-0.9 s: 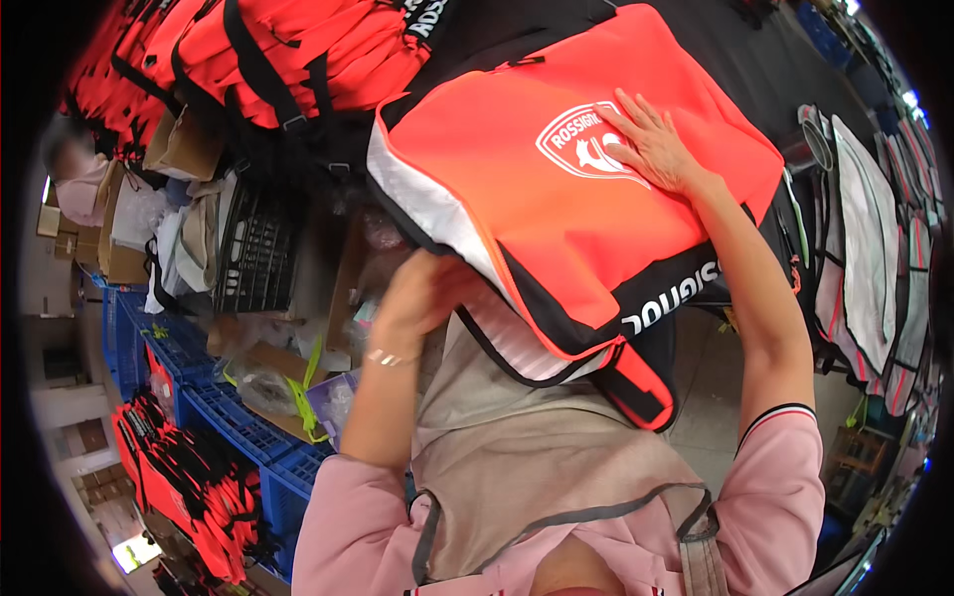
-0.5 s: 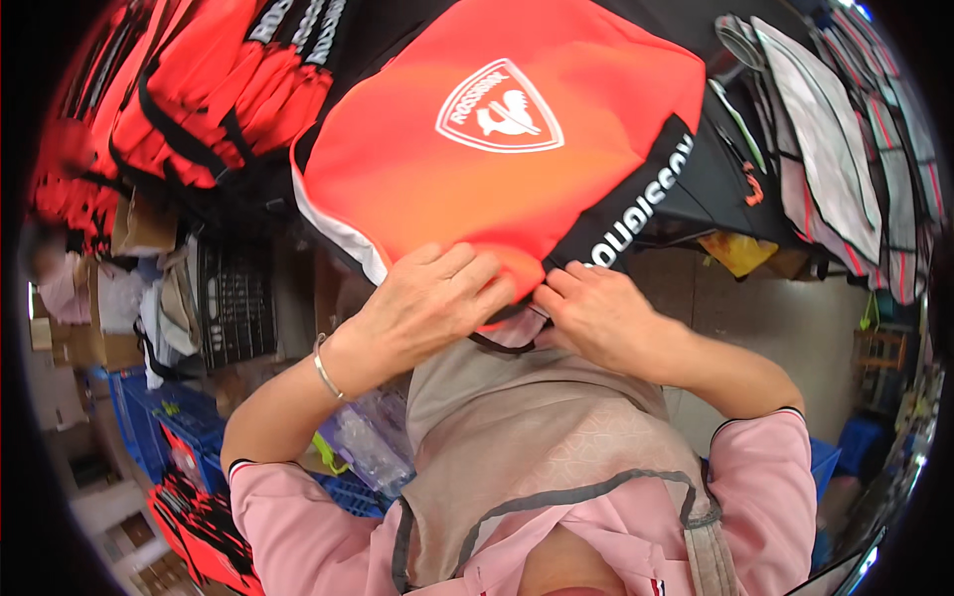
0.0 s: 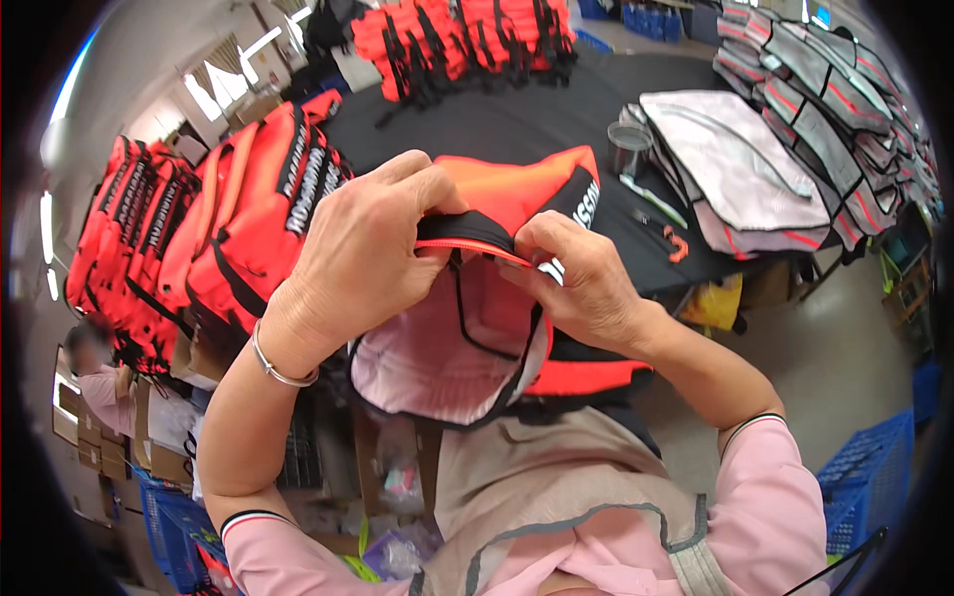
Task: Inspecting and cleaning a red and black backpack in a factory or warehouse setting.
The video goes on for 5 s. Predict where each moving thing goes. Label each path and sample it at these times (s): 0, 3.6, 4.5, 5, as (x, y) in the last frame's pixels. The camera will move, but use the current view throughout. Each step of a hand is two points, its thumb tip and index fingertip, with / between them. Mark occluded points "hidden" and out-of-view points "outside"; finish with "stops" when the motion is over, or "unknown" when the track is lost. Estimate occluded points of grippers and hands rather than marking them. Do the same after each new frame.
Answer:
red and black backpack: (484, 283) (456, 277) (436, 282) (444, 289)
left hand: (441, 246)/(446, 209) (354, 173)/(353, 149) (330, 186)/(321, 167) (331, 196)/(306, 179)
right hand: (528, 266)/(528, 251) (428, 132)/(427, 128) (419, 128)/(412, 120) (427, 148)/(422, 138)

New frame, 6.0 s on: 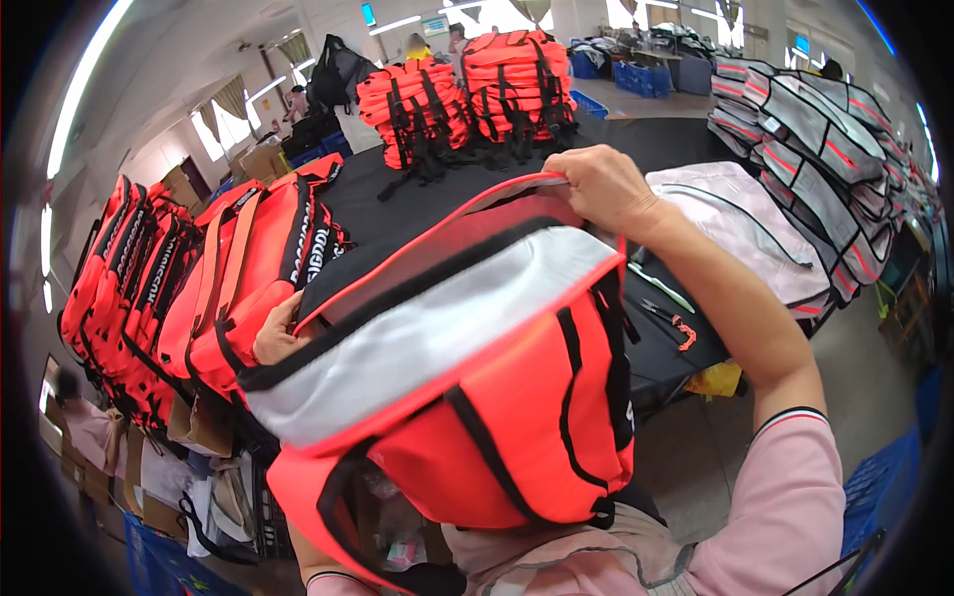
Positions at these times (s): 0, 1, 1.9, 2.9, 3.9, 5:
red and black backpack: (470, 372) (503, 367) (529, 351) (549, 358) (552, 372) (486, 364)
left hand: (315, 320)/(306, 291) (477, 258)/(476, 282) (556, 313)/(543, 264) (605, 354)/(579, 299) (563, 399)/(556, 313) (435, 332)/(415, 289)
right hand: (567, 188)/(551, 173) (538, 248)/(530, 258) (498, 213)/(505, 213) (489, 260)/(499, 260) (477, 258)/(478, 242) (515, 234)/(554, 255)

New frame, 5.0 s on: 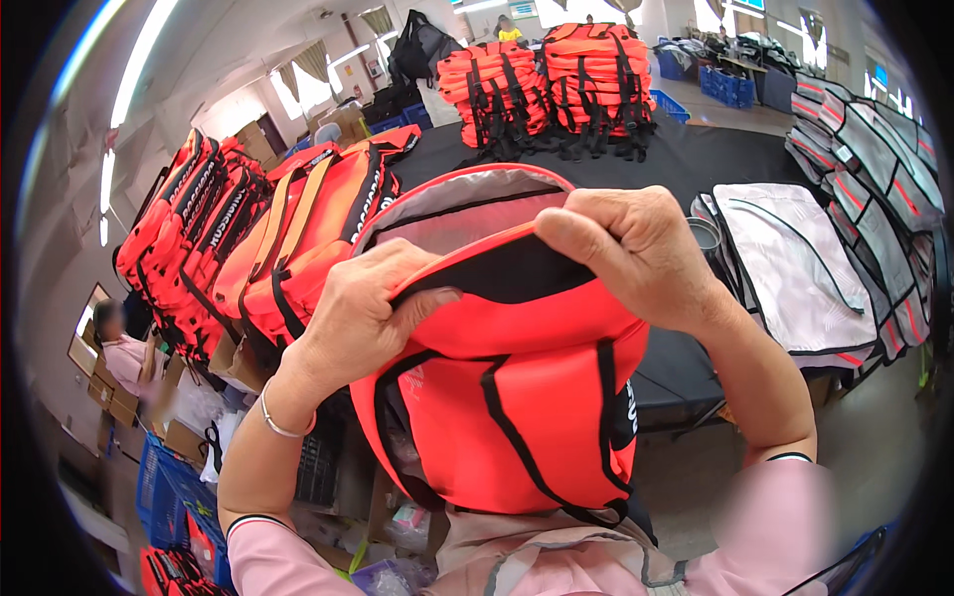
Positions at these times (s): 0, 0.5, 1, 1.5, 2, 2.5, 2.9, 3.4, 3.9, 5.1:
red and black backpack: (499, 350) (471, 380) (481, 379) (492, 393) (478, 402) (485, 411) (473, 406) (471, 419) (467, 415) (508, 327)
left hand: (459, 312)/(446, 269) (441, 303)/(448, 311) (368, 296)/(409, 295) (411, 388)/(428, 354) (419, 423)/(441, 378) (439, 432)/(441, 401) (389, 349)/(421, 321) (416, 357)/(406, 396) (394, 391)/(427, 340) (354, 224)/(357, 209)
right hand: (541, 227)/(583, 254) (420, 317)/(477, 283) (558, 280)/(637, 272) (582, 240)/(623, 255) (387, 307)/(441, 299) (382, 294)/(429, 292) (420, 383)/(427, 346) (440, 462)/(428, 422) (403, 330)/(426, 331) (616, 115)/(638, 149)

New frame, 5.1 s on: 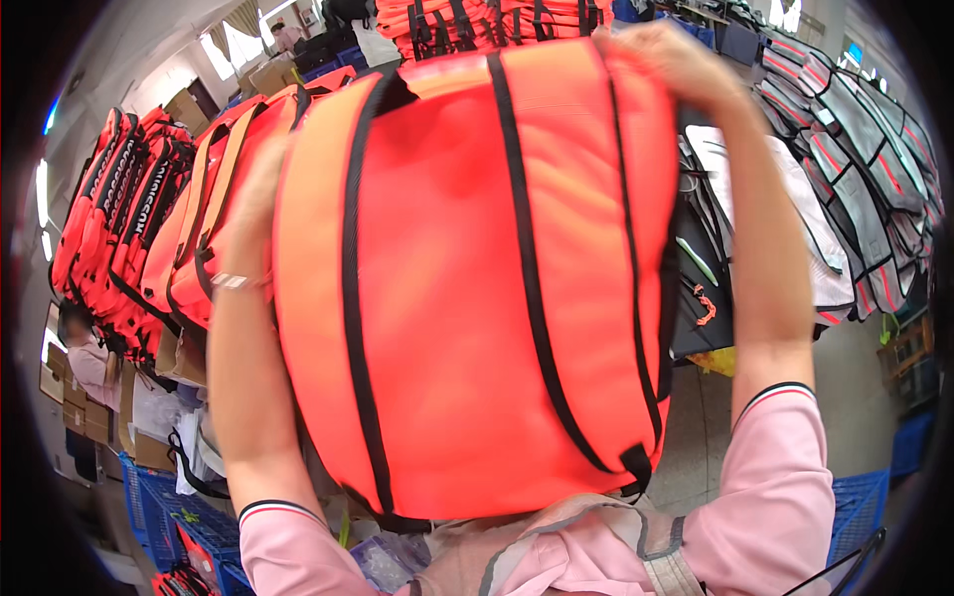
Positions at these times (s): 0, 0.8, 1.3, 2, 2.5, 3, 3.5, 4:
red and black backpack: (474, 283) (518, 339) (505, 340) (522, 376) (523, 366) (520, 364) (515, 370) (509, 367)
thread snips with orange cord: (692, 289) (692, 289) (692, 289) (692, 289) (692, 289) (682, 277) (696, 276) (531, 219)
left hand: (287, 176)/(289, 158) (444, 245)/(444, 220) (461, 243)/(451, 213) (475, 281)/(476, 268) (468, 265)/(464, 257) (555, 284)/(525, 234) (552, 293)/(540, 257) (491, 251)/(487, 248)
right hand: (601, 41)/(622, 81) (555, 247)/(545, 225) (481, 178)/(485, 159) (505, 275)/(504, 250) (701, 267)/(698, 261) (694, 274)/(696, 264) (694, 278)/(692, 263) (533, 225)/(536, 213)

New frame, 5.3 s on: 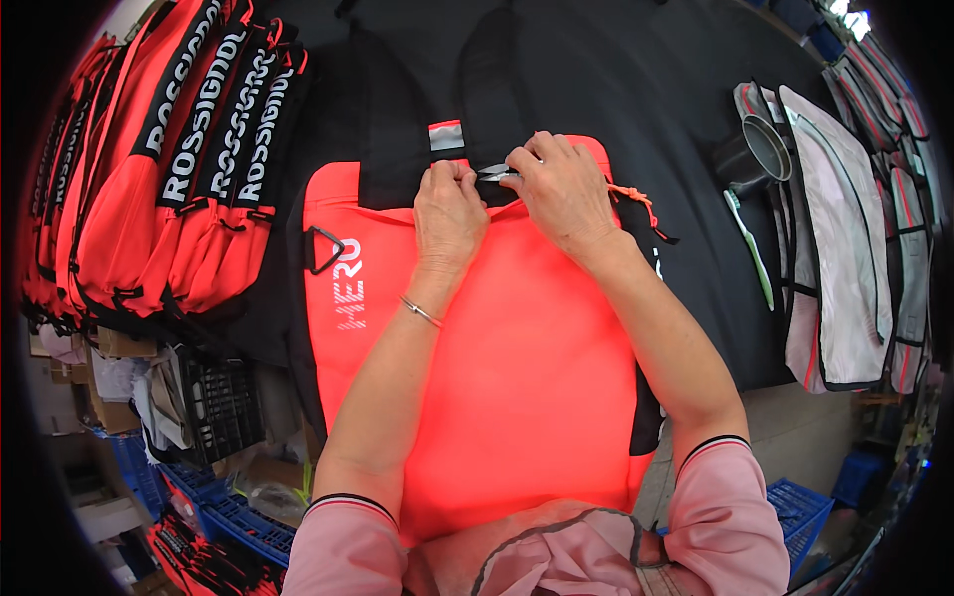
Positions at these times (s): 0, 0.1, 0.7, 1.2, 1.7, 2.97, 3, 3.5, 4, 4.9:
thread snips with orange cord: (501, 173) (500, 174) (494, 173) (599, 145) (596, 144) (558, 190) (560, 180) (571, 170) (542, 164) (519, 181)
left hand: (466, 171)/(459, 178) (467, 172)/(459, 178) (462, 174)/(455, 179) (552, 242)/(542, 244) (548, 196)/(540, 190) (520, 198)/(514, 201) (519, 199)/(514, 201) (568, 309)/(566, 301) (540, 326)/(525, 323) (476, 258)/(467, 259)
right hand: (510, 179)/(519, 165) (507, 178)/(519, 169) (505, 173)/(509, 167) (572, 178)/(602, 143) (579, 181)/(596, 146) (562, 193)/(576, 176) (564, 191)/(577, 174) (573, 187)/(573, 164) (531, 168)/(538, 168) (548, 170)/(545, 164)

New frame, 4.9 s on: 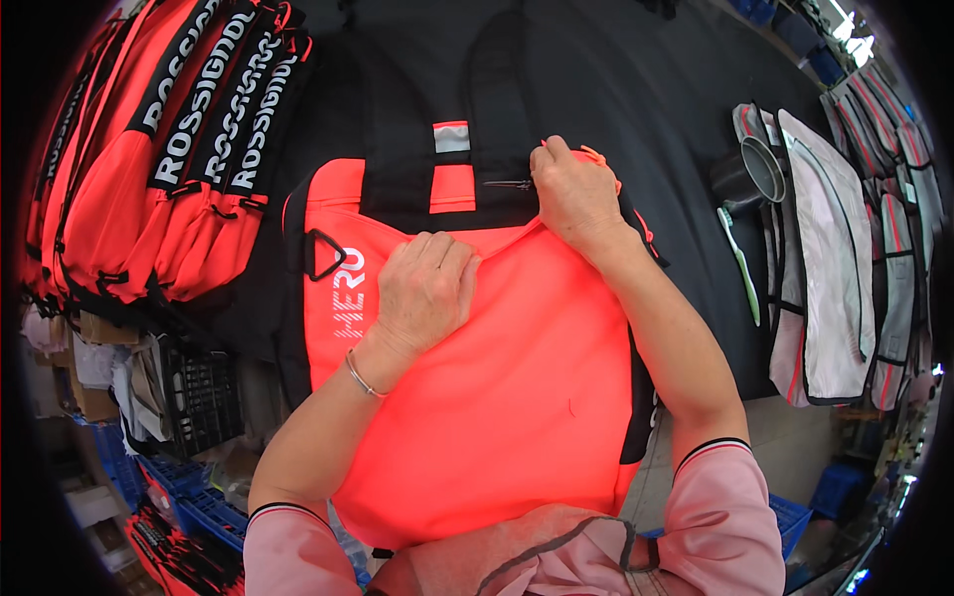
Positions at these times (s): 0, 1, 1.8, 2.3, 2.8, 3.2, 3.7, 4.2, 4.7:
thread snips with orange cord: (517, 185) (557, 170) (558, 176) (539, 122) (471, 164) (470, 163) (454, 172) (422, 208) (431, 210)
left hand: (472, 260)/(464, 261) (469, 259)/(464, 257) (468, 257)/(462, 255) (462, 253)/(430, 242) (397, 235)/(395, 217) (418, 225)/(412, 218) (394, 215)/(388, 213) (397, 212)/(390, 213) (401, 266)/(395, 262)
right hand: (547, 176)/(545, 170) (563, 173)/(578, 162) (566, 174)/(580, 165) (514, 156)/(541, 134) (476, 170)/(482, 150) (476, 171)/(481, 151) (444, 187)/(466, 157) (424, 214)/(444, 197) (432, 215)/(453, 195)

